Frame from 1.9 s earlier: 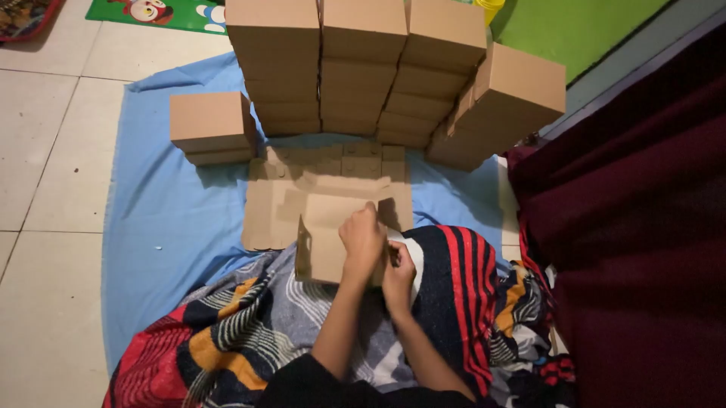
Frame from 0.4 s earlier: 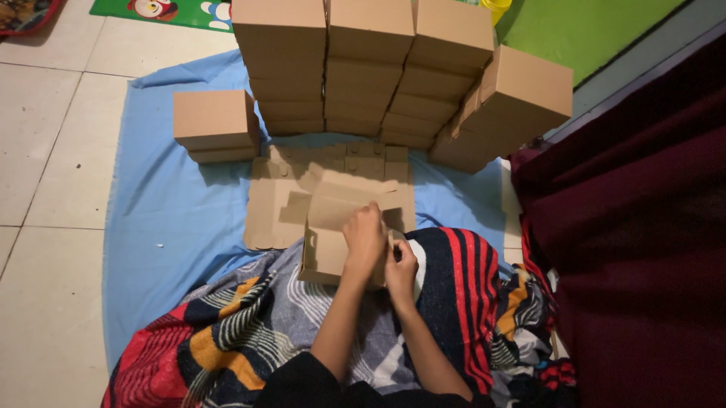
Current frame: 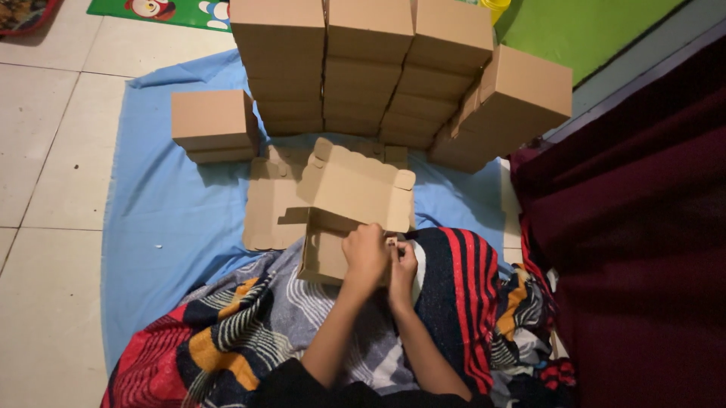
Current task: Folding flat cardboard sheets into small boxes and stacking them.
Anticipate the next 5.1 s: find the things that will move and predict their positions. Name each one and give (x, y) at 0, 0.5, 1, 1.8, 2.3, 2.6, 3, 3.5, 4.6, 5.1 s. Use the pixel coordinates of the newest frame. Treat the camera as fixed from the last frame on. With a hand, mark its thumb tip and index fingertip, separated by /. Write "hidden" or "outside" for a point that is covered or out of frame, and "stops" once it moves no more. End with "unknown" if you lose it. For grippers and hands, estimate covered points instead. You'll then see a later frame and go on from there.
small brown cardboard box: (352, 221) (350, 221) (351, 223) (352, 222) (351, 224) (352, 223) (352, 222) (383, 213) (425, 225) (422, 227)
left hand: (381, 245)/(377, 242) (378, 244)/(377, 242) (379, 245)/(383, 247) (382, 246)/(386, 243) (385, 242)/(386, 244) (386, 244)/(384, 249) (384, 246)/(375, 256) (336, 208)/(311, 200) (379, 247)/(384, 234) (375, 242)/(380, 232)
right hand: (392, 244)/(391, 244) (395, 246)/(391, 245) (393, 246)/(390, 246) (403, 246)/(398, 243) (397, 244)/(395, 245) (395, 242)/(392, 245) (390, 242)/(389, 244) (412, 237)/(420, 231) (376, 231)/(369, 211) (374, 212)/(379, 211)

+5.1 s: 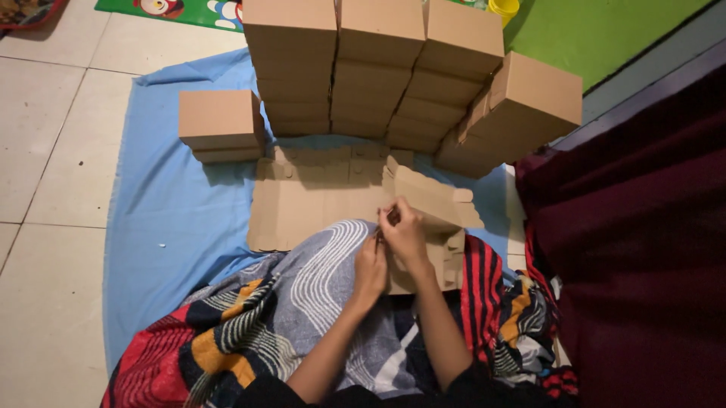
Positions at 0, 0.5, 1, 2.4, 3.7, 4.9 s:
left hand: (381, 244)/(385, 234) (375, 239)/(370, 237) (372, 234)/(367, 239) (375, 234)/(373, 240) (374, 227)/(375, 228) (382, 237)/(372, 222)
right hand: (380, 214)/(385, 213) (397, 218)/(396, 213) (391, 237)/(392, 233) (387, 237)/(386, 236) (385, 236)/(390, 232) (391, 238)/(389, 233)

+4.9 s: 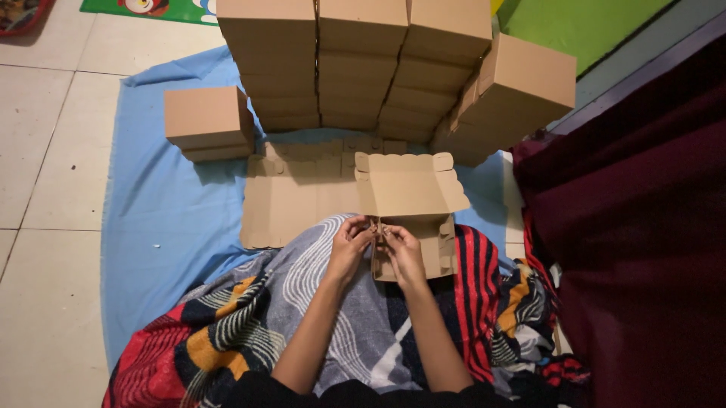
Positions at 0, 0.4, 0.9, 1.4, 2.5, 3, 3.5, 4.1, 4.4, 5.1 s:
small brown cardboard box: (411, 219) (409, 221) (405, 225) (391, 231) (328, 273) (326, 271) (330, 265) (331, 264) (338, 255) (368, 259)
left hand: (376, 232)/(365, 218) (385, 232)/(379, 221) (376, 237)/(374, 226) (353, 248)/(351, 240) (356, 273)/(347, 270) (375, 270)/(372, 258) (382, 273)/(384, 252) (380, 271)/(385, 251) (380, 269)/(385, 247) (310, 233)/(271, 213)
right hand: (385, 233)/(384, 228) (379, 241)/(386, 228) (445, 215)/(465, 204) (447, 215)/(454, 199) (387, 263)/(381, 261) (388, 259)/(389, 252) (394, 259)/(392, 253) (398, 255)/(397, 253) (387, 254)/(396, 253) (437, 227)/(434, 204)

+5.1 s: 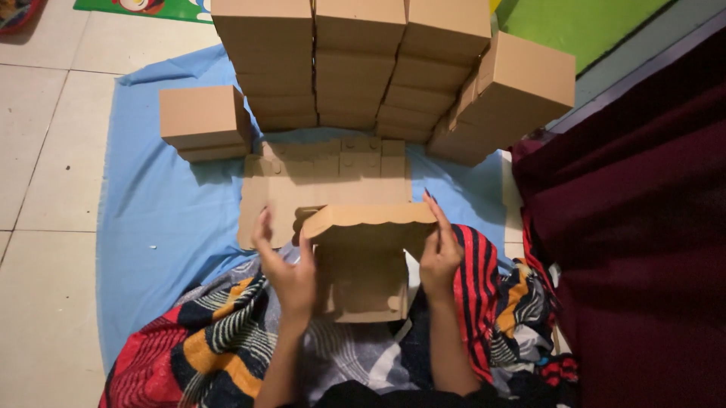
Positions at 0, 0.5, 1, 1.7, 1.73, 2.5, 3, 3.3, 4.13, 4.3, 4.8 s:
small brown cardboard box: (365, 258) (366, 249) (366, 254) (365, 251) (365, 251) (365, 249) (366, 249) (366, 249) (366, 254) (359, 251) (354, 249)
left hand: (307, 232)/(267, 212) (312, 229)/(317, 217) (324, 243)/(339, 228) (346, 240)/(347, 239) (345, 240)/(346, 239) (349, 249)/(347, 242) (358, 251)/(332, 223) (353, 253)/(338, 242) (318, 243)/(317, 225) (304, 239)/(308, 210) (299, 251)/(310, 225)
right hand: (435, 226)/(432, 202) (418, 223)/(436, 197) (363, 233)/(369, 228) (359, 241)/(356, 234) (360, 241)/(356, 235) (355, 248)/(354, 237) (352, 247)/(352, 235) (355, 246)/(355, 236) (416, 226)/(423, 189) (409, 228)/(405, 202) (402, 251)/(396, 229)

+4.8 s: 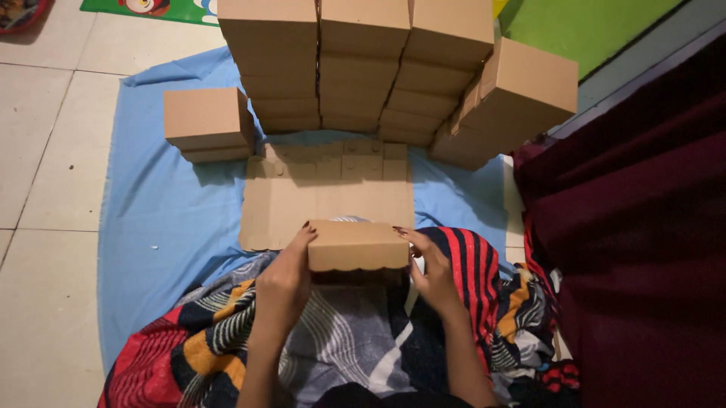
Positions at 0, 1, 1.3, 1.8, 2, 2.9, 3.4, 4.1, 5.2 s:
small brown cardboard box: (358, 252) (355, 255) (355, 255) (348, 259) (346, 259) (342, 253) (344, 254) (343, 257) (189, 99)
left hand: (304, 254)/(316, 227) (322, 280)/(304, 257) (313, 279)/(298, 259) (306, 286)/(295, 266) (306, 287)/(295, 267) (317, 249)/(292, 222) (326, 253)/(292, 223) (319, 252)/(296, 229) (158, 101)/(155, 92)
right hand: (407, 255)/(401, 232) (404, 269)/(405, 245) (405, 270)/(410, 246) (395, 274)/(398, 253) (394, 268)/(393, 250) (378, 247)/(390, 224) (379, 238)/(382, 216) (376, 261)/(381, 232) (372, 237)/(368, 224)

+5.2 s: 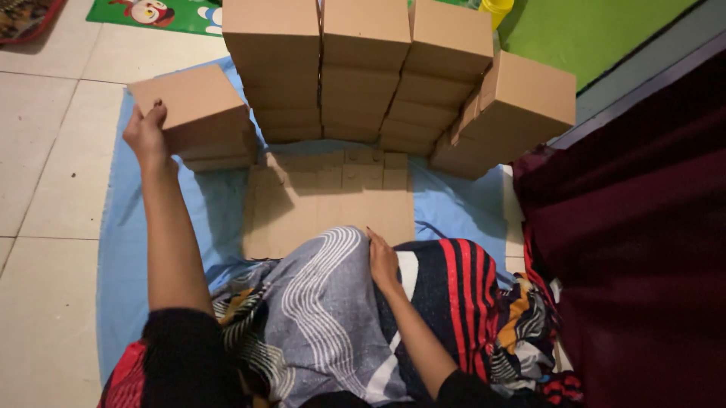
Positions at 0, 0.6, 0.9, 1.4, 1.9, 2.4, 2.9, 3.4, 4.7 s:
left hand: (160, 110)/(157, 100) (153, 111)/(152, 114) (164, 101)/(160, 105) (164, 100)/(166, 105) (161, 100)/(151, 106) (155, 106)/(145, 111) (133, 95)/(146, 110) (153, 122)/(180, 131) (272, 237)/(246, 226)

